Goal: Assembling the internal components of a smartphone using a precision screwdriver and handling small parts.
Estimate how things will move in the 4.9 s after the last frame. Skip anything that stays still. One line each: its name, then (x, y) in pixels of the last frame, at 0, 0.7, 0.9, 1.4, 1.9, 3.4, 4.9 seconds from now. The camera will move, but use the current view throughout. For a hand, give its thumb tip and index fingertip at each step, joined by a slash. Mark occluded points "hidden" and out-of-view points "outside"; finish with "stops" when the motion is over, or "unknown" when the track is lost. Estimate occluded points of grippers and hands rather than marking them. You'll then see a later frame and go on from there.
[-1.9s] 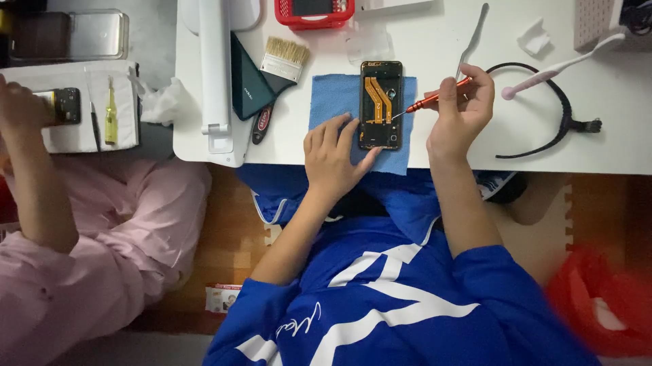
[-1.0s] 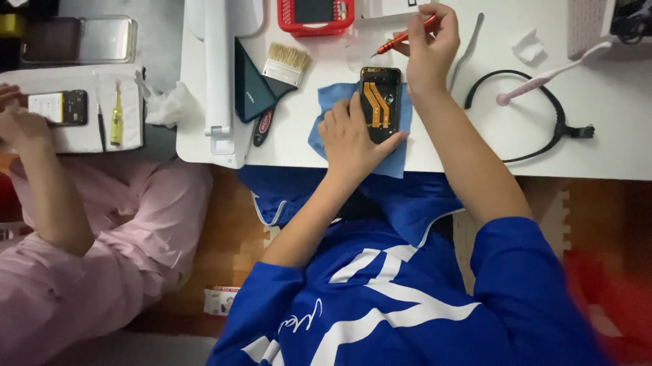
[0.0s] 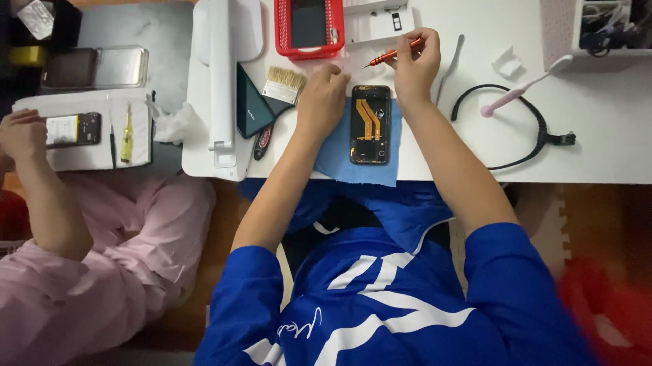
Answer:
red precision screwdriver: (393, 54) (420, 48) (423, 53) (424, 61) (426, 71) stops
dark gray phone back cover: (309, 22) (309, 22) (309, 22) (309, 22) (309, 22) (313, 46) (366, 129)
shallow white cardboard box: (378, 21) (378, 21) (378, 21) (378, 21) (378, 21) (379, 40) (390, 40)
small black SIM tray: (396, 21) (396, 21) (396, 21) (396, 21) (396, 21) (416, 10) (413, 27)
left hand: (339, 87)/(346, 75) (341, 97)/(343, 82) (313, 112)/(306, 95) (296, 141)/(280, 122) (297, 141)/(282, 125) (317, 61)/(312, 54) (387, 78)/(373, 81)
right hand: (400, 39)/(407, 35) (412, 44)/(416, 29) (426, 65)/(424, 50) (433, 48)/(427, 33) (384, 61)/(382, 39) (420, 15)/(412, 20) (421, 23)/(415, 16)

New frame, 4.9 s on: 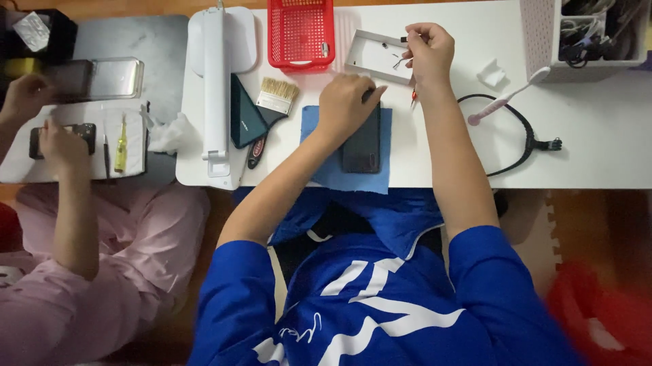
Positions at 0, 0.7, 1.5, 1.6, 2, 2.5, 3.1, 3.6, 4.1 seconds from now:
black smartphone with orange flex cables: (362, 139) (364, 138) (366, 142) (365, 142) (363, 144) (341, 131) (323, 122) (316, 114) (324, 88)
dark gray phone back cover: (362, 137) (363, 138) (364, 142) (364, 142) (362, 144) (344, 131) (327, 122) hidden hidden
small black SIM tray: (405, 40) (404, 38) (432, 19) (431, 20) (429, 25) (353, 61) (335, 99) hidden hidden
left hand: (382, 88)/(368, 91) (381, 91)/(374, 95) (388, 116)/(373, 101) (389, 114)/(373, 99) (381, 100)/(371, 101) (316, 75)/(326, 87) (293, 70)/(307, 92) (283, 77)/(286, 89) (306, 69)/(325, 67)
right hand: (412, 35)/(407, 29) (410, 34)/(406, 28) (443, 21)/(435, 7) (443, 23)/(434, 9) (442, 25)/(432, 14) (364, 53)/(361, 55) (342, 102)/(331, 99) (338, 105)/(326, 97) (348, 82)/(343, 63)

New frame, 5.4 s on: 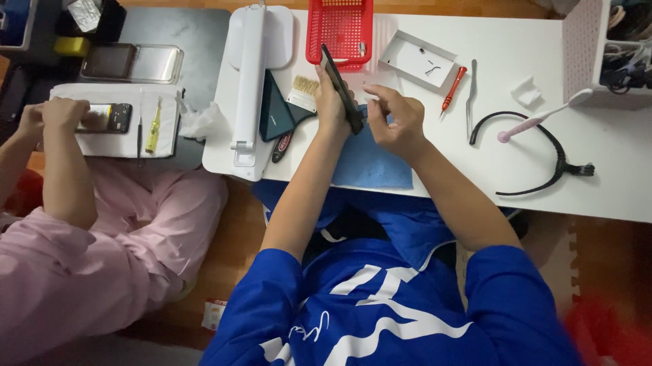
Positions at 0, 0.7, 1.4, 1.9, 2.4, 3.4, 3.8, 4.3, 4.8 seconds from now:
black smartphone with orange flex cables: (341, 88) (326, 89) (328, 88) (338, 87) (332, 87) (324, 87) (318, 83) (274, 114) (222, 99)
small black SIM tray: (363, 107) (358, 103) (364, 104) (369, 94) (363, 100) (355, 99) hidden hidden hidden
left hand: (314, 69)/(339, 83) (293, 71)/(310, 65) (295, 73)/(312, 69) (310, 68)/(335, 71) (299, 71)/(313, 65) (291, 74)/(310, 67) (288, 72)/(300, 66) (286, 123)/(254, 95) (222, 96)/(205, 86)
right hand: (372, 101)/(369, 86) (351, 102)/(357, 95) (354, 103)/(358, 92) (372, 95)/(374, 88) (363, 93)/(367, 90) (352, 96)/(356, 101) (348, 98)/(350, 93) (362, 101)/(350, 102) (351, 106)/(347, 115)

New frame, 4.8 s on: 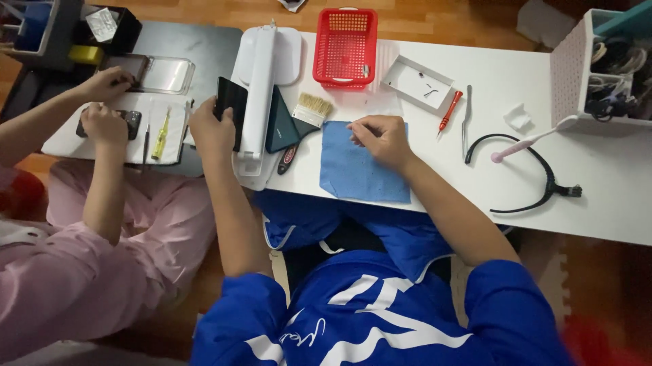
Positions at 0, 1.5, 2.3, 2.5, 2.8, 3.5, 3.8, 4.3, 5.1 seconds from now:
teal phone back cover: (282, 123) (306, 153) (371, 150) (373, 152) (382, 152) stops
black smartphone with white battery: hidden (307, 154) (372, 151) (374, 153) (382, 153) stops
left hand: (229, 109)/(214, 99) (312, 177)/(316, 164) (335, 134)/(354, 126) (341, 139)/(357, 130) (375, 155)/(371, 124) (381, 174)/(365, 136) (383, 174)/(366, 142) (392, 173)/(365, 136) (388, 176)/(365, 136)
right hand: (354, 123)/(350, 131) (384, 100)/(375, 117) (410, 83)/(394, 90) (415, 80)/(401, 87) (413, 81)/(399, 89) (413, 80)/(399, 90) (410, 83)/(395, 92) (409, 82)/(394, 92) (412, 81)/(400, 89)

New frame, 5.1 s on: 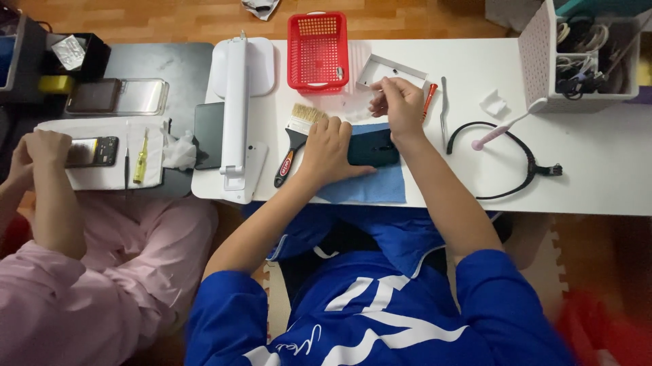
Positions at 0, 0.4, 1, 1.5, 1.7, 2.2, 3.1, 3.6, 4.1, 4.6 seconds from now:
red precision screwdriver: (428, 102) (428, 102) (428, 102) (428, 102) (428, 102) (428, 102) (432, 61) (411, 70) (411, 82) (421, 86)
teal phone back cover: (363, 149) (295, 21) (318, 57) stops
black smartphone with white battery: (363, 150) (357, 151) (357, 151) (363, 148) (362, 150) (367, 163) stops
left hand: (372, 173)/(345, 136) (299, 58)/(288, 31) (320, 100)/(336, 86) (364, 173)/(351, 134) (363, 178)/(351, 133) (369, 184)/(369, 144) (363, 108)/(356, 112) (353, 106)/(358, 96) (355, 108)/(356, 96) (365, 116)/(362, 94)
right hand: (385, 78)/(374, 87) (431, 62)/(417, 65) (403, 68)/(391, 74) (396, 69)/(386, 79) (409, 66)/(398, 72) (430, 107)/(446, 86) (429, 71)/(439, 49) (421, 59)/(405, 63) (432, 65)/(416, 70) (433, 70)/(419, 81)

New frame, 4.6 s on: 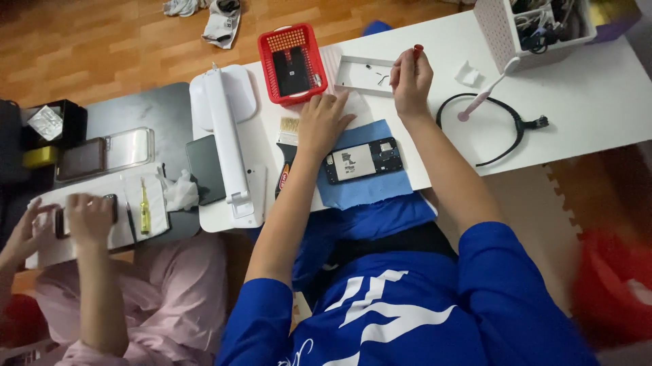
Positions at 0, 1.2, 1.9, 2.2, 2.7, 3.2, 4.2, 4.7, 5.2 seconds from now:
red precision screwdriver: (417, 59) (370, 119) (377, 115) (408, 104) (389, 110) (407, 112) (401, 140) (398, 144) (403, 136)
left hand: (352, 112)/(344, 92) (343, 116)/(340, 113) (343, 108)/(341, 106) (343, 105)/(341, 103) (344, 104)/(344, 100) (346, 106)/(344, 106) (345, 104)/(340, 88) (393, 190)/(381, 176) (381, 218)/(382, 243)
right hand: (408, 51)/(397, 65) (363, 121)/(353, 116) (363, 118)/(357, 116) (368, 92)/(364, 104) (363, 91)/(357, 105) (379, 82)/(375, 108) (369, 120)/(374, 129) (364, 128)/(369, 133) (365, 121)/(369, 128)

